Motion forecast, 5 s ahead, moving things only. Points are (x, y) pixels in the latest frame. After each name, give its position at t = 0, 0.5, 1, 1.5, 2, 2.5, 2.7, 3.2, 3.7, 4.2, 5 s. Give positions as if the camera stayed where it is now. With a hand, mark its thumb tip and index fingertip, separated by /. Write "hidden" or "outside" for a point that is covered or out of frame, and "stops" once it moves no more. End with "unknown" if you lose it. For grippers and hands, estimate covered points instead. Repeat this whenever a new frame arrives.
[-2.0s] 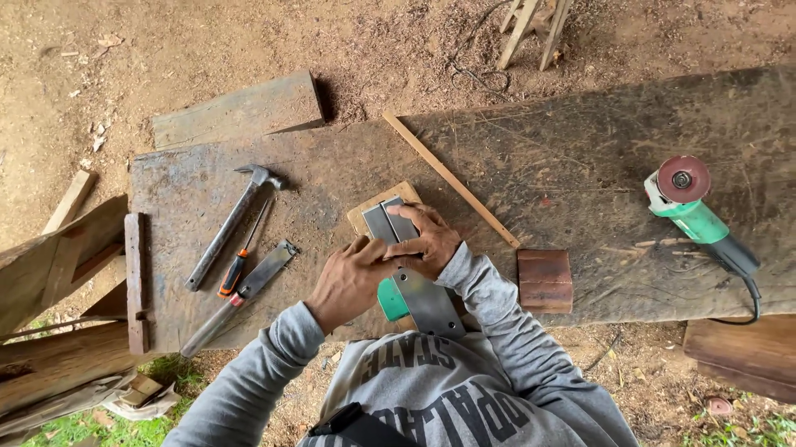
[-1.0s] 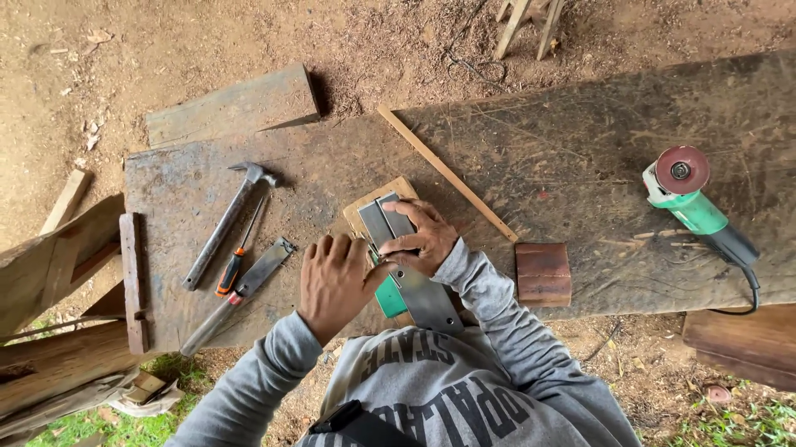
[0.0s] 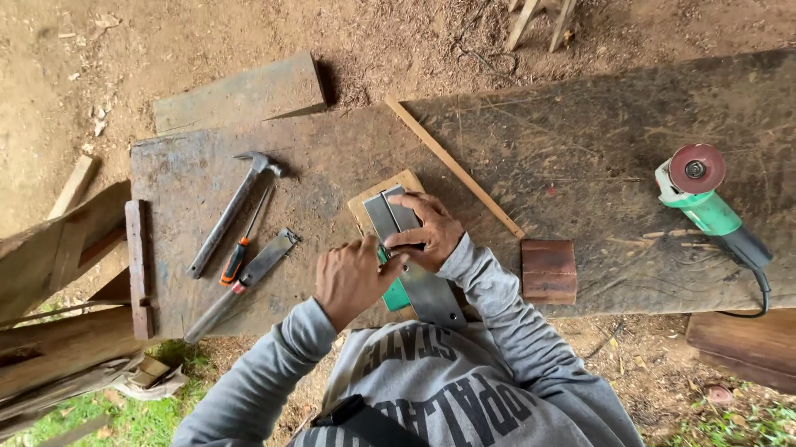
metal T-handle socket wrench: (384, 253) (385, 239) (388, 238) (391, 237) (395, 243) (389, 255) (389, 252) (389, 247) (372, 245) (395, 261) (398, 242)
left hand: (395, 263)/(365, 270) (383, 260)/(371, 244) (374, 263)/(380, 249) (384, 262)/(404, 250) (384, 259)/(398, 240) (390, 263)/(362, 252) (377, 257)/(377, 245) (382, 263)/(371, 252) (398, 258)/(359, 269) (375, 260)/(381, 243) (383, 257)/(382, 240)

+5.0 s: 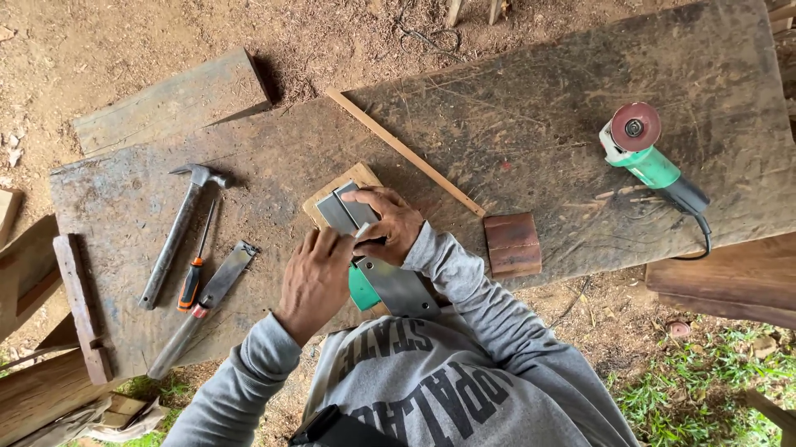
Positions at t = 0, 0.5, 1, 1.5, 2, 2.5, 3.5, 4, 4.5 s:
metal T-handle socket wrench: (361, 240) (357, 233) (353, 226) (364, 231) (371, 237) (360, 237) (339, 236) (349, 234) (283, 233)
left hand: (348, 257)/(344, 240) (370, 262)/(351, 238) (350, 255)/(360, 226) (347, 254)/(351, 234) (368, 248)/(363, 237) (352, 250)/(349, 242) (348, 247)/(340, 247) (354, 250)/(343, 251) (304, 236)/(300, 251)
right hand: (359, 252)/(355, 239) (357, 253)/(352, 239) (362, 250)/(352, 237) (359, 251)/(356, 238) (362, 251)/(355, 234) (367, 242)/(356, 225) (390, 219)/(388, 202) (391, 222)/(387, 201) (397, 227)/(403, 203)

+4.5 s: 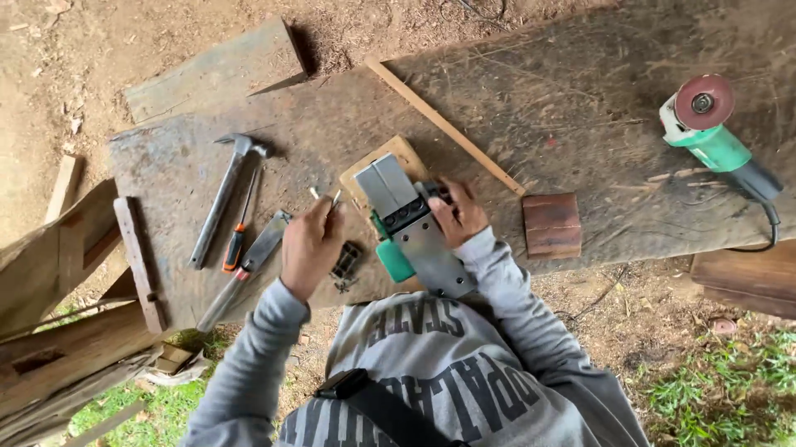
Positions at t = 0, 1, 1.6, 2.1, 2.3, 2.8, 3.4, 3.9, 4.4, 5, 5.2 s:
green electric planer: (409, 226) (438, 224) (488, 314) (487, 415) (489, 424) (484, 405) (480, 438) (486, 439) (487, 433) (489, 440) (488, 441)
metal T-handle socket wrench: (327, 202) (296, 439) stops
left hand: (343, 210)/(338, 225) (394, 208)/(416, 143) (429, 414)/(429, 313) outside (442, 438)/outside (446, 419)/(479, 430) (440, 446)/outside (452, 425)/(487, 446) (448, 418)/outside (447, 417)/outside (450, 424)/outside
right hand: (436, 203)/(441, 179) (449, 294)/(493, 276) (575, 338)/(595, 298) (576, 380)/(552, 328) (567, 384)/(542, 336) (555, 372)/(530, 335) (559, 407)/(536, 359) (562, 413)/(538, 364) (567, 405)/(545, 358) stops

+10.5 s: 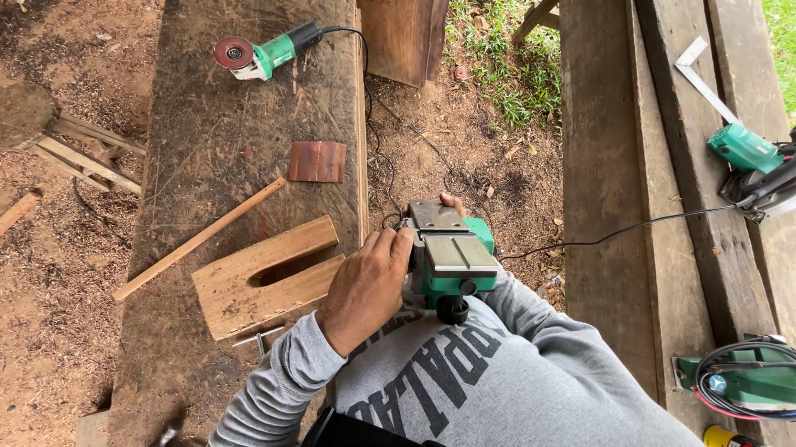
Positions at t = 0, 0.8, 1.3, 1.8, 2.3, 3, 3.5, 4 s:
green electric planer: (451, 251) (450, 254) (449, 254) (447, 255) (445, 258) (443, 258) stops

